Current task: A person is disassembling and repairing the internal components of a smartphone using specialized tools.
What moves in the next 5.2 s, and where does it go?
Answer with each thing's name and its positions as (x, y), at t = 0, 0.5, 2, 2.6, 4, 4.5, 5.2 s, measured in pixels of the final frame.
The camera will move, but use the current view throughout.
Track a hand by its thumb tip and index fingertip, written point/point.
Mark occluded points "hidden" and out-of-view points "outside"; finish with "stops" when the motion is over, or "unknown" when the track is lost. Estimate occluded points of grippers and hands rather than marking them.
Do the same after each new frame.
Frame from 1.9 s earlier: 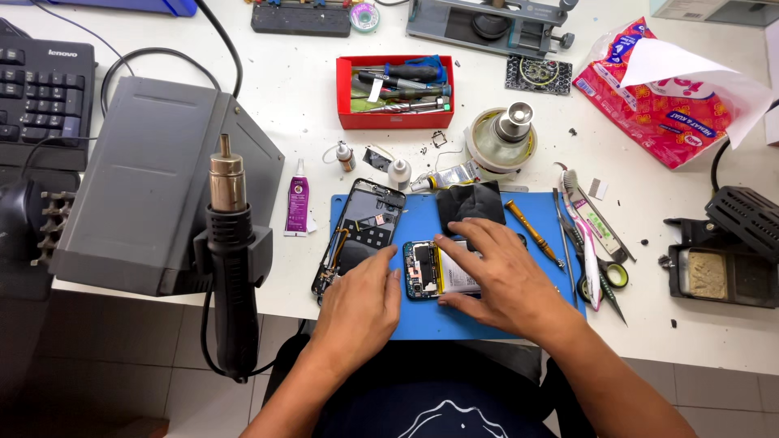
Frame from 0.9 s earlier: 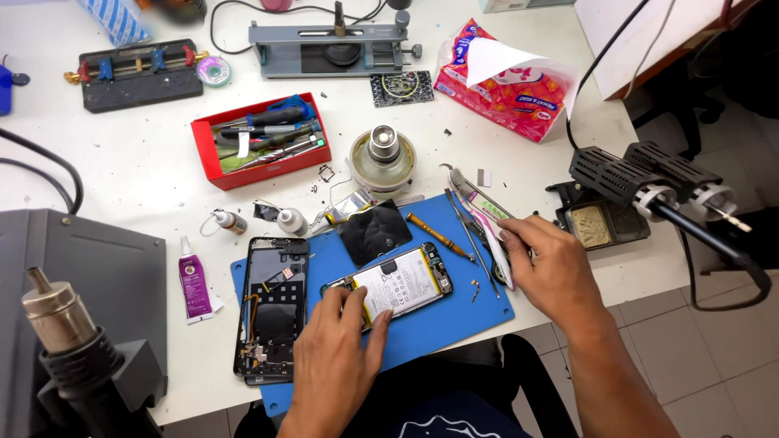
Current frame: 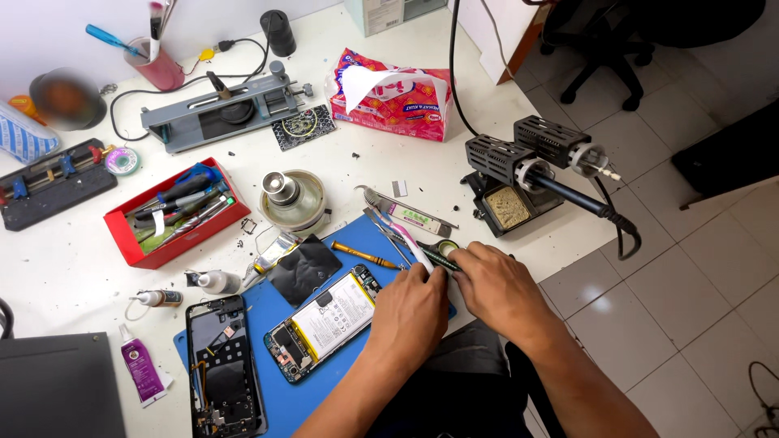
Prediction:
dark green patterned tweezers: (441, 259) (452, 226) (326, 363) (314, 358) (306, 377) stops
left hand: (438, 289)/(435, 289) (438, 288)/(427, 291) (318, 374)/(270, 328) (312, 373)/(276, 348) (315, 374)/(280, 347) stops
right hand: (459, 275)/(454, 262) (480, 252)/(478, 237) (303, 361)/(301, 353) (292, 362)/(282, 350) (293, 369)/(284, 359) (295, 366)/(284, 359) (297, 361)/(285, 357)

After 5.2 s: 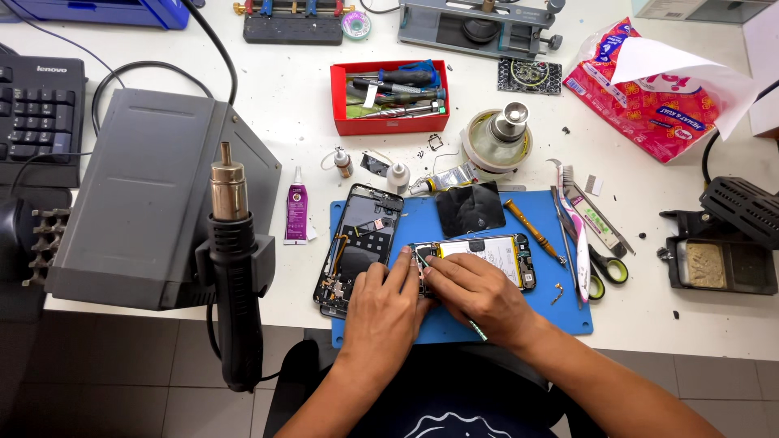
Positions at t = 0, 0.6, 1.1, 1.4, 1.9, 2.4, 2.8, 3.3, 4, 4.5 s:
dark green patterned tweezers: (454, 299) (458, 294) (454, 296) (457, 290) (467, 278) (465, 282) (468, 268) (471, 267) (470, 273) (465, 278)
right hand: (438, 281)/(428, 271) (435, 280)/(426, 271) (430, 281)/(426, 271) (439, 278)/(427, 269) (435, 276)/(428, 265) (438, 275)/(429, 265) (437, 267)/(429, 256) stops

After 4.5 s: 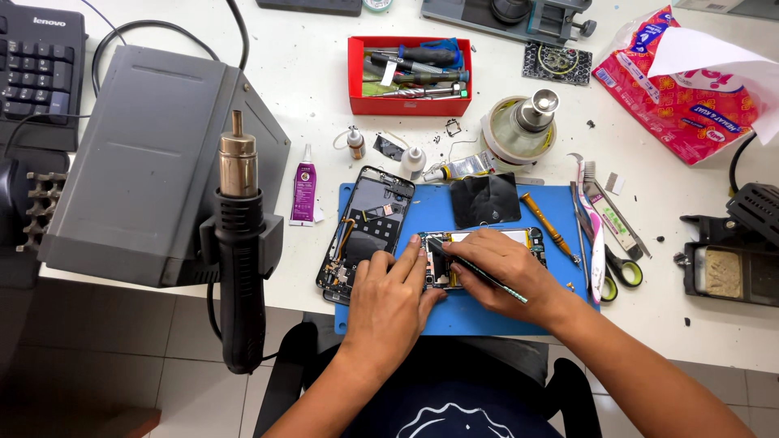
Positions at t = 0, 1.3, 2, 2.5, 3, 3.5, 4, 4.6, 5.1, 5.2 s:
dark green patterned tweezers: (480, 273) (472, 281) (484, 279) (558, 256) (652, 251) (640, 257) (640, 257) (620, 248) (610, 271) (607, 271)
left hand: (441, 293)/(424, 249) (439, 294)/(424, 252) (440, 293)/(424, 253) (441, 294)/(423, 255) (443, 293)/(424, 257) (442, 292)/(423, 255) (442, 292)/(425, 255) (497, 256)/(484, 250) (525, 241)/(525, 235) (526, 241)/(526, 237)
right hand: (454, 266)/(442, 249) (450, 271)/(448, 256) (463, 266)/(458, 257) (530, 243)/(533, 231) (621, 227)/(629, 223) (612, 237)/(620, 228) (611, 235)/(617, 230) (580, 239)/(588, 219) (587, 248)/(590, 232) (591, 249)/(590, 233)

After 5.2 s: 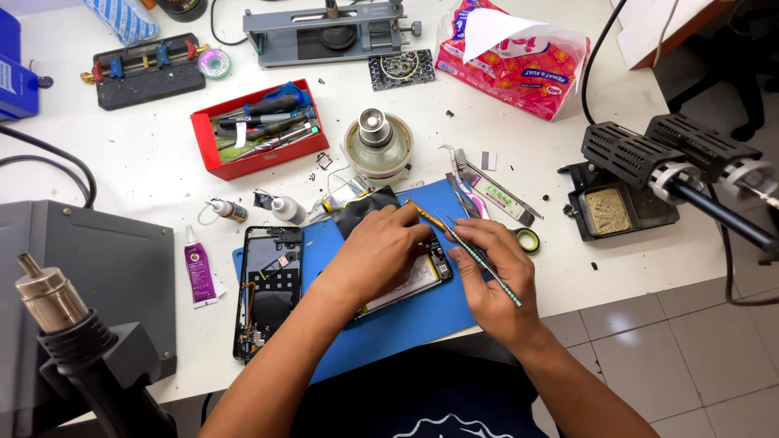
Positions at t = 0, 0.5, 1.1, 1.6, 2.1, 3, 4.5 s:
dark green patterned tweezers: (481, 260) (484, 264) (482, 261) (488, 258) (489, 260) (486, 276) (483, 213)
left hand: (425, 247)/(424, 243) (427, 247)/(422, 244) (427, 248)/(425, 243) (423, 250)/(426, 241) (422, 256)/(422, 243) (431, 275)/(420, 246) (434, 299)/(413, 236)
right hand: (461, 245)/(456, 230) (459, 253)/(458, 230) (460, 251)/(462, 226) (465, 248)/(469, 222) (465, 249)/(466, 226) (457, 267)/(455, 254) (464, 227)/(455, 229)

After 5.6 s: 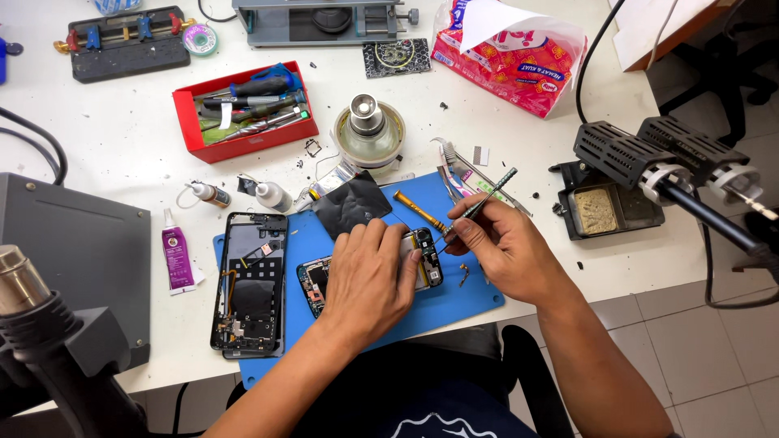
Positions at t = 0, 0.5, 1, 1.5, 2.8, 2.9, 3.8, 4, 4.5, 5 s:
dark green patterned tweezers: (478, 206) (478, 207) (467, 207) (463, 207) (473, 207) (480, 213) (456, 207) (434, 193) (379, 171) (303, 219)
left hand: (419, 253)/(405, 234) (416, 252)/(405, 233) (416, 254)/(406, 237) (414, 254)/(404, 235) (411, 249)/(399, 227) (411, 249)/(398, 228) (408, 260)/(391, 227) (416, 281)/(390, 224) (410, 288)/(388, 226) (412, 282)/(384, 239)
right hand: (459, 225)/(448, 226) (457, 223)/(447, 225) (447, 225)/(441, 226) (445, 221)/(439, 226) (455, 213)/(450, 216) (465, 209)/(455, 219) (441, 204)/(433, 202) (435, 193)/(425, 194) (364, 171)/(352, 174) (304, 220)/(293, 219)

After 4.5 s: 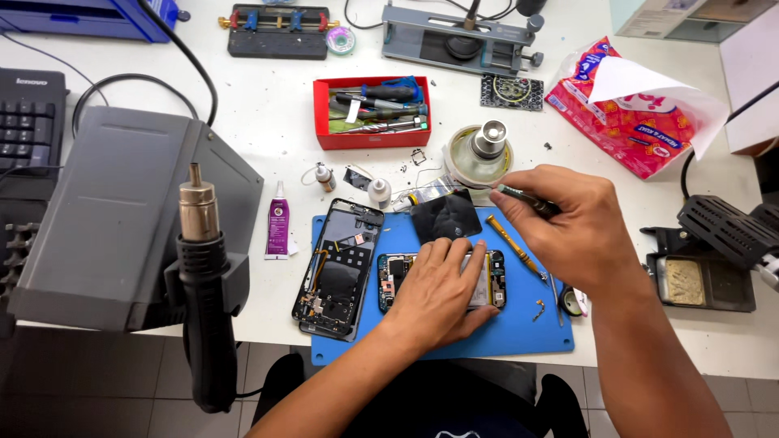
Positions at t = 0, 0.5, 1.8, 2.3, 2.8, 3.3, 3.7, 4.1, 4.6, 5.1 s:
opened smartphone with exposed battery: (441, 282) (440, 283) (440, 265) (436, 266) (432, 268) (431, 268) (434, 265) (441, 261) stops
dark green patterned tweezers: (517, 195) (409, 220) (509, 277) (519, 268) hidden hidden hidden hidden hidden hidden
left hand: (490, 310)/(482, 246) (493, 305)/(475, 258) (488, 288)/(478, 244) (484, 278)/(477, 238) (477, 268)/(475, 237) (476, 266)/(473, 236) (478, 269)/(474, 235) (487, 277)/(474, 231) stops
right hand: (501, 191)/(490, 192) (410, 222)/(399, 219) (507, 278)/(498, 255) (498, 268)/(500, 247) (478, 258)/(490, 242) (477, 254)/(489, 241) (479, 268)/(497, 245) (500, 282)/(505, 243) (502, 277)/(504, 247) (517, 278)/(524, 243)

